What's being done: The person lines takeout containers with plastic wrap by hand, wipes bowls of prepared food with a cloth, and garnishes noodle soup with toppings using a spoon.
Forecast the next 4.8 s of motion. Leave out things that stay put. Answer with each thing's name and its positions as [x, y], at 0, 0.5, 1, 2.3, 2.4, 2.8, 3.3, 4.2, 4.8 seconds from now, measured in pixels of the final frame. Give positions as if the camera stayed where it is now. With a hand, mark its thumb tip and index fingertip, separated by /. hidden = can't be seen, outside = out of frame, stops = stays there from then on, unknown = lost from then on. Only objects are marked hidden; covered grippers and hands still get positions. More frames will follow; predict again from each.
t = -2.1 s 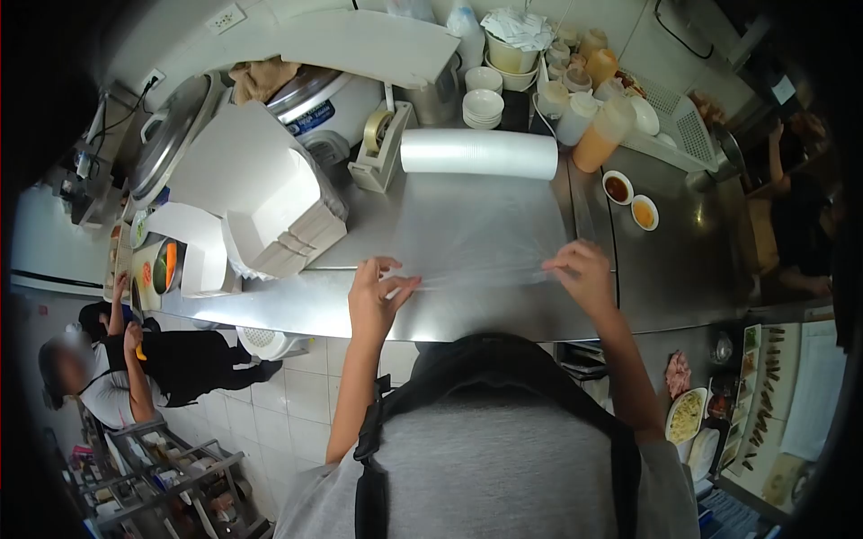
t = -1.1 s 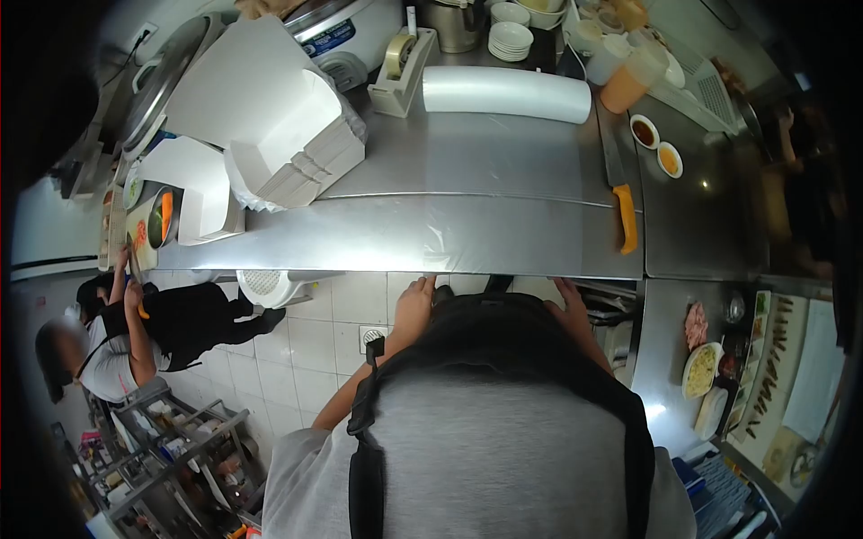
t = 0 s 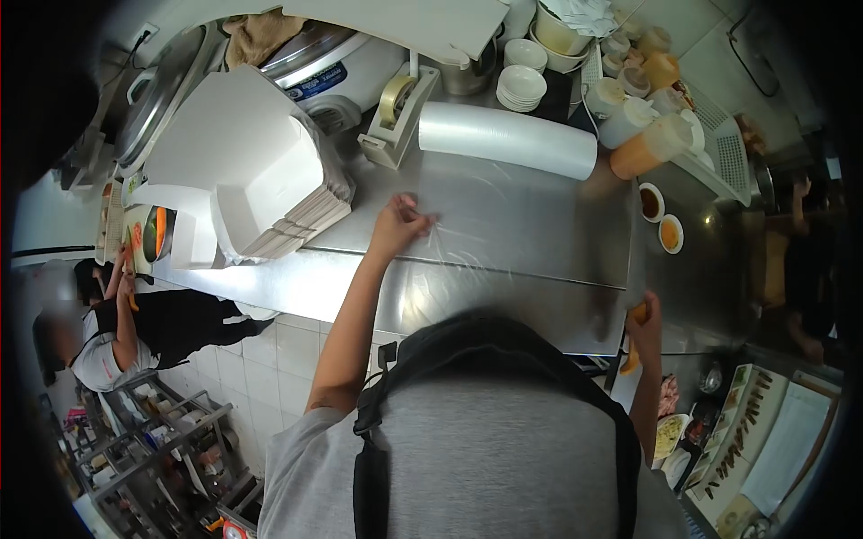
clear plastic sheet: [492, 248] [488, 250] [491, 246] [494, 248] [493, 250] [504, 264] [506, 277] [262, 247] [255, 213]
orange-handled knife: [635, 290] [570, 195] [515, 163] [654, 224] [665, 235] [603, 272] [603, 252] hidden hidden
left hand: [427, 221]/[417, 194] [426, 234]/[436, 199] [420, 235]/[423, 176] [419, 233]/[422, 164] [421, 227]/[424, 164] [466, 245]/[459, 227] [474, 270]/[488, 239] [185, 244]/[164, 200] [207, 229]/[195, 219]
right hand: [627, 318]/[639, 289] [577, 208]/[586, 192] [551, 177]/[525, 158] [682, 247]/[662, 223] [690, 264]/[674, 236] [600, 297]/[607, 262] [548, 224]/[578, 201] [320, 123]/[292, 120] [299, 109]/[272, 107]

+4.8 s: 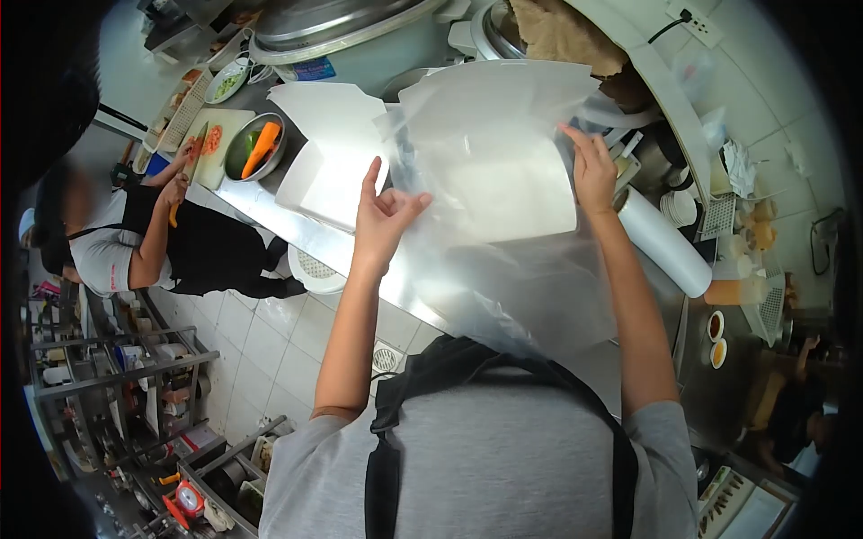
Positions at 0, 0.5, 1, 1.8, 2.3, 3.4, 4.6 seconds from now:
clear plastic sheet: [492, 216] [488, 219] [490, 211] [497, 205] [500, 202] [498, 195] [503, 190]
left hand: [426, 198]/[379, 169] [486, 326]/[508, 289] [431, 203]/[419, 180] [483, 193]/[500, 155] [489, 199]/[498, 165] [454, 184]/[480, 135] [478, 221]/[509, 198]
right hand: [578, 145]/[565, 127] [571, 139]/[557, 122] [574, 157]/[563, 133] [536, 172]/[522, 161] [525, 197]/[519, 162] [542, 157]/[545, 128] [537, 183]/[519, 168]

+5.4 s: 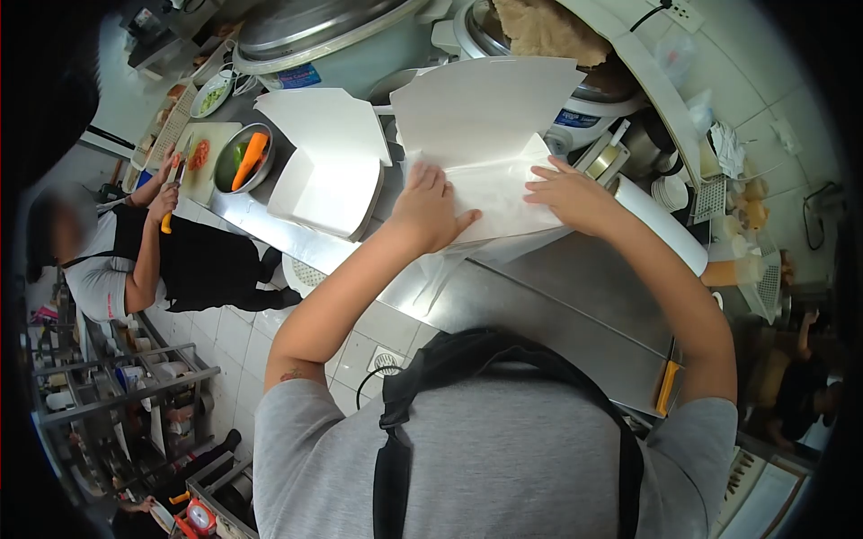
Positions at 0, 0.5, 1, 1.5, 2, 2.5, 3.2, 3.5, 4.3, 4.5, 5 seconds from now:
white takeout container: [329, 156] [329, 156] [329, 156] [329, 156] [329, 156] [329, 156] [329, 156] [329, 156] [330, 164] [326, 186] [321, 187]
short stack of white takeout containers: [325, 202] [325, 202] [325, 202] [325, 202] [325, 202] [325, 202] [325, 202] [325, 202] [345, 214] [346, 224] [347, 224]
left hand: [471, 215]/[447, 186] [422, 254]/[450, 239] [406, 198]/[422, 193] [428, 235]/[431, 242] [418, 244]/[421, 238] [401, 193]/[413, 191] [471, 194]/[471, 159] [469, 226]/[455, 176] [340, 249]/[339, 237] [350, 258]/[352, 246] [355, 257]/[356, 243]
right hand: [553, 203]/[528, 197] [571, 230]/[556, 213] [578, 178]/[573, 157] [569, 212]/[571, 195] [591, 195]/[577, 193] [593, 157]/[575, 161] [499, 182]/[487, 157] [511, 210]/[511, 160] [550, 208]/[542, 181] [541, 213]/[531, 192] [544, 212]/[527, 198]

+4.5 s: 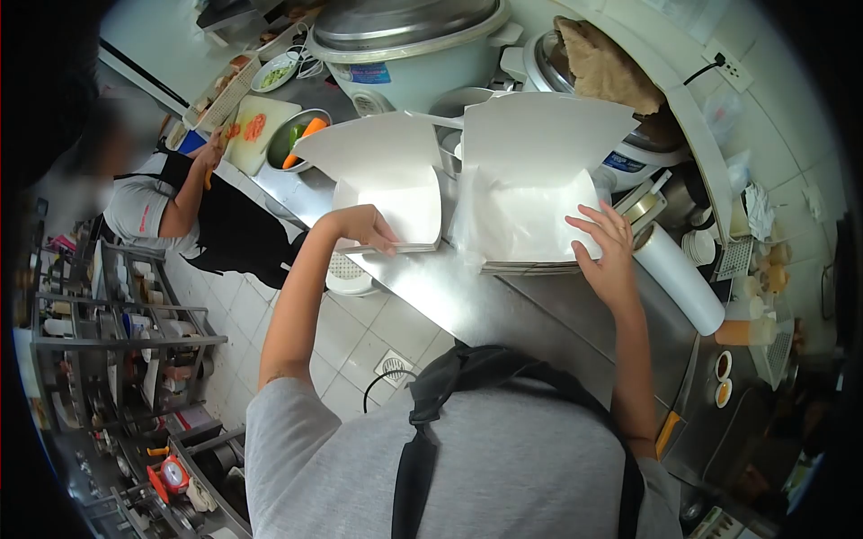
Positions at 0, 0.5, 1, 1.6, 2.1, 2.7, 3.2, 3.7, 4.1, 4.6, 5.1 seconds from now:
white takeout container: [380, 182] [375, 183] [363, 161] [552, 173] [539, 174] stops
left hand: [391, 254]/[394, 244] [395, 255]/[398, 242] [383, 245]/[387, 236] [531, 271]/[573, 254] [549, 241]/[544, 206] [562, 289]/[577, 268] [557, 331]/[579, 318] [546, 332]/[561, 317] [536, 321]/[551, 310] [542, 319]/[556, 316] [567, 298]/[583, 279]
right hand: [579, 244]/[573, 223] [582, 244]/[569, 228] [584, 244]/[570, 233] [596, 229]/[602, 198] [607, 223]/[615, 202] [617, 232]/[615, 240] [629, 241]/[625, 241] [638, 238]/[629, 235] [620, 252]/[619, 248] [612, 250]/[604, 247] [641, 286]/[623, 277]

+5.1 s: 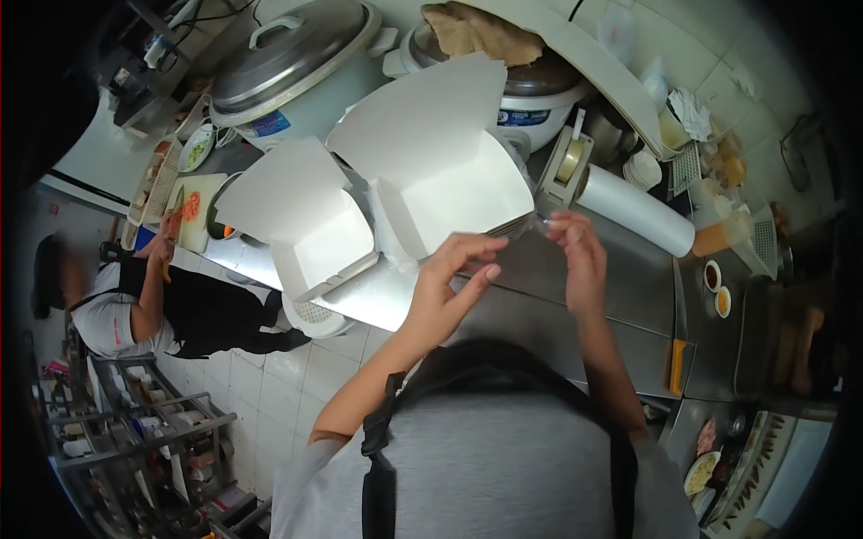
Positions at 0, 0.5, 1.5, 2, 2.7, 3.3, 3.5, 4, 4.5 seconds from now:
small clear plastic scrap: [535, 222] [472, 241] [448, 248] [453, 255] [451, 256] [439, 227] [438, 228] [442, 202] [459, 206]
left hand: [492, 267]/[502, 243] [449, 234]/[453, 226] [441, 249]/[438, 227] [433, 260]/[446, 239] [428, 258]/[441, 231] [419, 259]/[428, 223] [420, 262]/[428, 226] [384, 245]/[362, 203] [366, 277]/[360, 249]
right hand: [574, 228]/[553, 226] [500, 228]/[483, 215] [460, 243]/[461, 244] [464, 238]/[472, 247] [470, 227]/[471, 245] [452, 239]/[447, 225] [451, 239]/[447, 230] [454, 207]/[453, 204] [461, 205]/[463, 201]

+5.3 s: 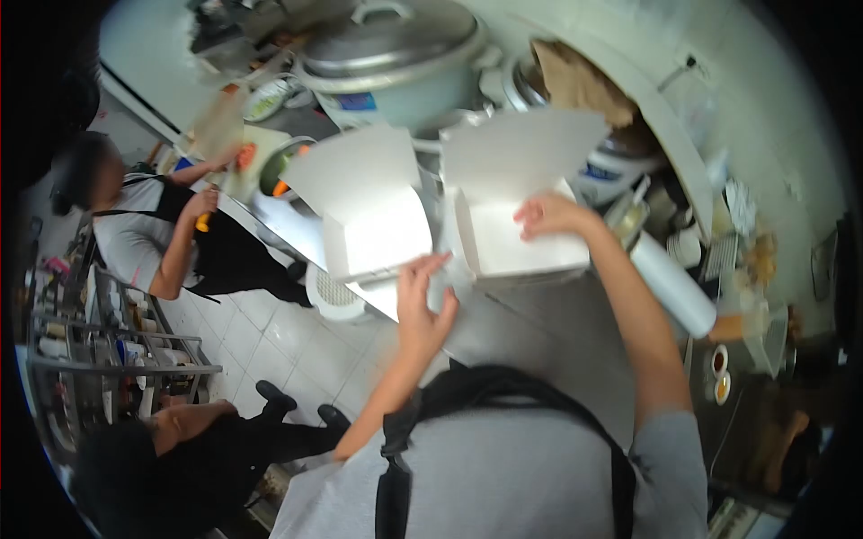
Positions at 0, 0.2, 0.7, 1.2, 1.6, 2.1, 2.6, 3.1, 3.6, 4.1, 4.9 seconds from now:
left hand: [446, 293]/[444, 260] [454, 315]/[449, 284] [444, 407]/[427, 385] [457, 435]/[438, 420] [448, 402]/[433, 381] unknown
right hand: [523, 238]/[520, 223] [524, 235]/[529, 227] [524, 238]/[526, 232] [527, 218]/[516, 209] [523, 242]/[518, 220] [594, 272]/[596, 262] [549, 254]/[553, 240] [616, 330]/[613, 334] [679, 297]/[681, 270] [678, 314]/[672, 258] [679, 309]/[679, 258]

